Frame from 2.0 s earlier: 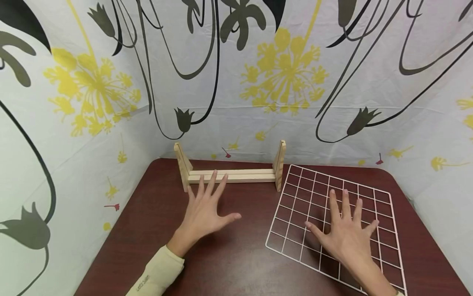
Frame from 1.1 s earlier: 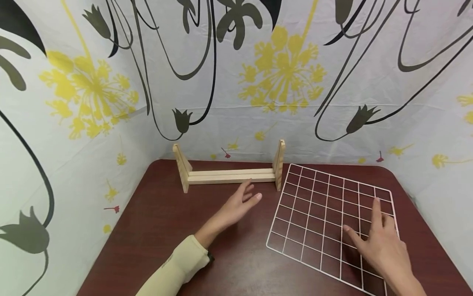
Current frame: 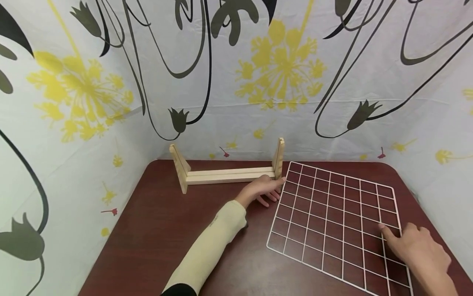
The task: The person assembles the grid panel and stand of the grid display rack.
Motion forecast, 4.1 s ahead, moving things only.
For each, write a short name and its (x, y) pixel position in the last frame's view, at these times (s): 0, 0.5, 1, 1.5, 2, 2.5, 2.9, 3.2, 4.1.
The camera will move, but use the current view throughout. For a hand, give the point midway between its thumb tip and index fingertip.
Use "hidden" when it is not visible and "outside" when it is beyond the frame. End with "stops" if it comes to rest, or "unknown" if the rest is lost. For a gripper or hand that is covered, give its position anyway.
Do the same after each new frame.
white wire grid panel: (336, 215) (336, 215) (336, 215) (335, 216) (341, 214) (345, 210) (338, 198) (329, 190) (291, 185)
left hand: (287, 187) (286, 198) (284, 198) (285, 199) (287, 196) (285, 189) (281, 174) (273, 167) (237, 167)
right hand: (399, 232) (407, 238) unknown

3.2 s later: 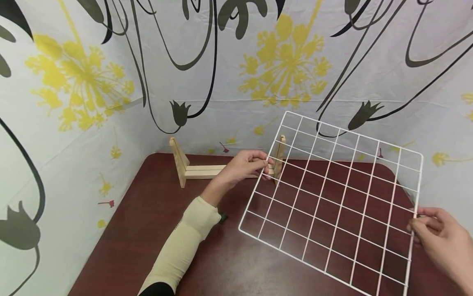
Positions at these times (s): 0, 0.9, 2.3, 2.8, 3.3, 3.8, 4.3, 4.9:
white wire grid panel: (330, 188) (292, 182) (265, 169) (268, 163) (277, 157) (281, 162) stops
left hand: (275, 164) (239, 163) (209, 157) (210, 156) (215, 152) (219, 152) (220, 153) (203, 145)
right hand: (418, 216) (369, 196) (334, 170) (335, 165) (292, 166) (270, 151) (275, 147) (278, 146)

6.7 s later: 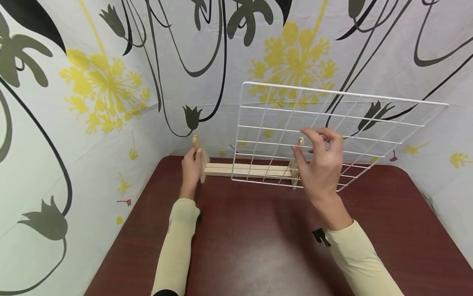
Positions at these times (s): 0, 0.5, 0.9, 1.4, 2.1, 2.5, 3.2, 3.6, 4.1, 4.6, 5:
white wire grid panel: (309, 149) (317, 133) (316, 128) (305, 108) (295, 87) (297, 92) (294, 94) (291, 95) (289, 96) (282, 102) (281, 102)
wooden rack stand: (249, 170) (259, 170) (268, 170) stops
left hand: (205, 148) (217, 149) (226, 149) (229, 151) stops
right hand: (304, 135) (312, 119) (309, 114) (298, 89) (286, 62) (285, 68) (279, 69) (277, 73) (276, 74) (269, 82) (269, 83)

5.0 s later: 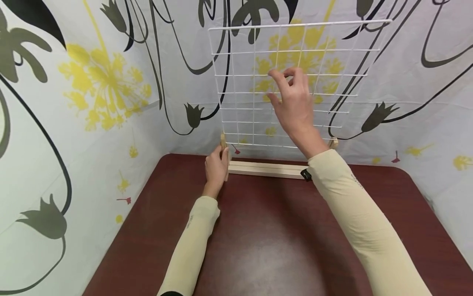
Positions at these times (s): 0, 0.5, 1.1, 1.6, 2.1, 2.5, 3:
white wire grid panel: (285, 102) (285, 104) (285, 110) (283, 109) (282, 115) (279, 121) (277, 130)
left hand: (231, 150) (223, 117) (229, 94) (227, 95) (227, 101) (228, 107) (228, 117)
right hand: (274, 82) (275, 89) (281, 95) (363, 77) (354, 90) (350, 97) (346, 108)

